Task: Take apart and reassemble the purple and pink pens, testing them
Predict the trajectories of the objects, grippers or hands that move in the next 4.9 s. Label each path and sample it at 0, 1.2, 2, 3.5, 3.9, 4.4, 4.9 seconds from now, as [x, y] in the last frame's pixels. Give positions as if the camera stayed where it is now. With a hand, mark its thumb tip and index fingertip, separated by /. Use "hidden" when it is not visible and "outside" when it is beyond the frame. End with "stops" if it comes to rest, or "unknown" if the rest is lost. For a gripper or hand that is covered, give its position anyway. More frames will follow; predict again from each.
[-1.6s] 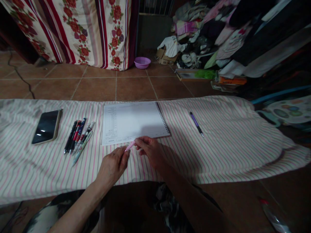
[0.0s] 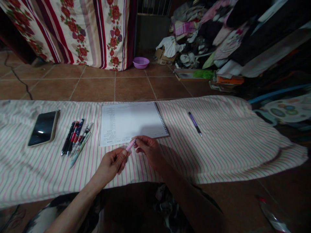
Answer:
pink pen: [130, 146] [127, 145] [125, 142] [132, 144] stops
left hand: [127, 151]/[127, 161] [126, 152]/[127, 147] [125, 148]/[126, 145] [128, 153]/[129, 151] stops

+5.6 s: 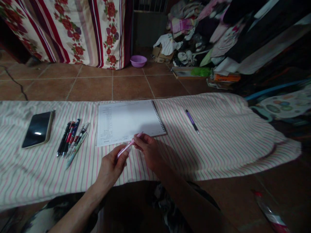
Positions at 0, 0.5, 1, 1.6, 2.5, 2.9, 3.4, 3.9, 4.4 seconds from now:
left hand: [127, 152]/[128, 148] [126, 150]/[124, 151] [123, 149]/[124, 158] [122, 149]/[121, 157] [122, 147]/[123, 154] [127, 151]/[125, 148] [124, 148]/[124, 157] [124, 149]/[123, 159] [126, 149]/[124, 151]

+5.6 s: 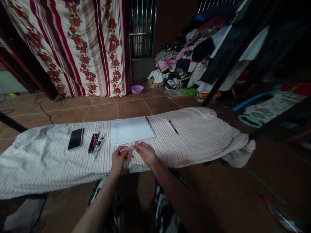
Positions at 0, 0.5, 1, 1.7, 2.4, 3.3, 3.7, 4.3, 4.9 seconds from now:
pink pen: [131, 147] [126, 145] [126, 139] [128, 138] [129, 139] stops
left hand: [130, 149]/[129, 148] [124, 145]/[124, 147] [125, 140]/[124, 139] [127, 139]/[125, 138] [129, 138]/[127, 140] [127, 138]/[128, 142] [128, 142]/[128, 142] [128, 143]/[129, 143] [127, 143]/[129, 145]
right hand: [136, 144]/[137, 144] [132, 141]/[133, 142] [129, 137]/[131, 137] [133, 136]/[133, 136] stops

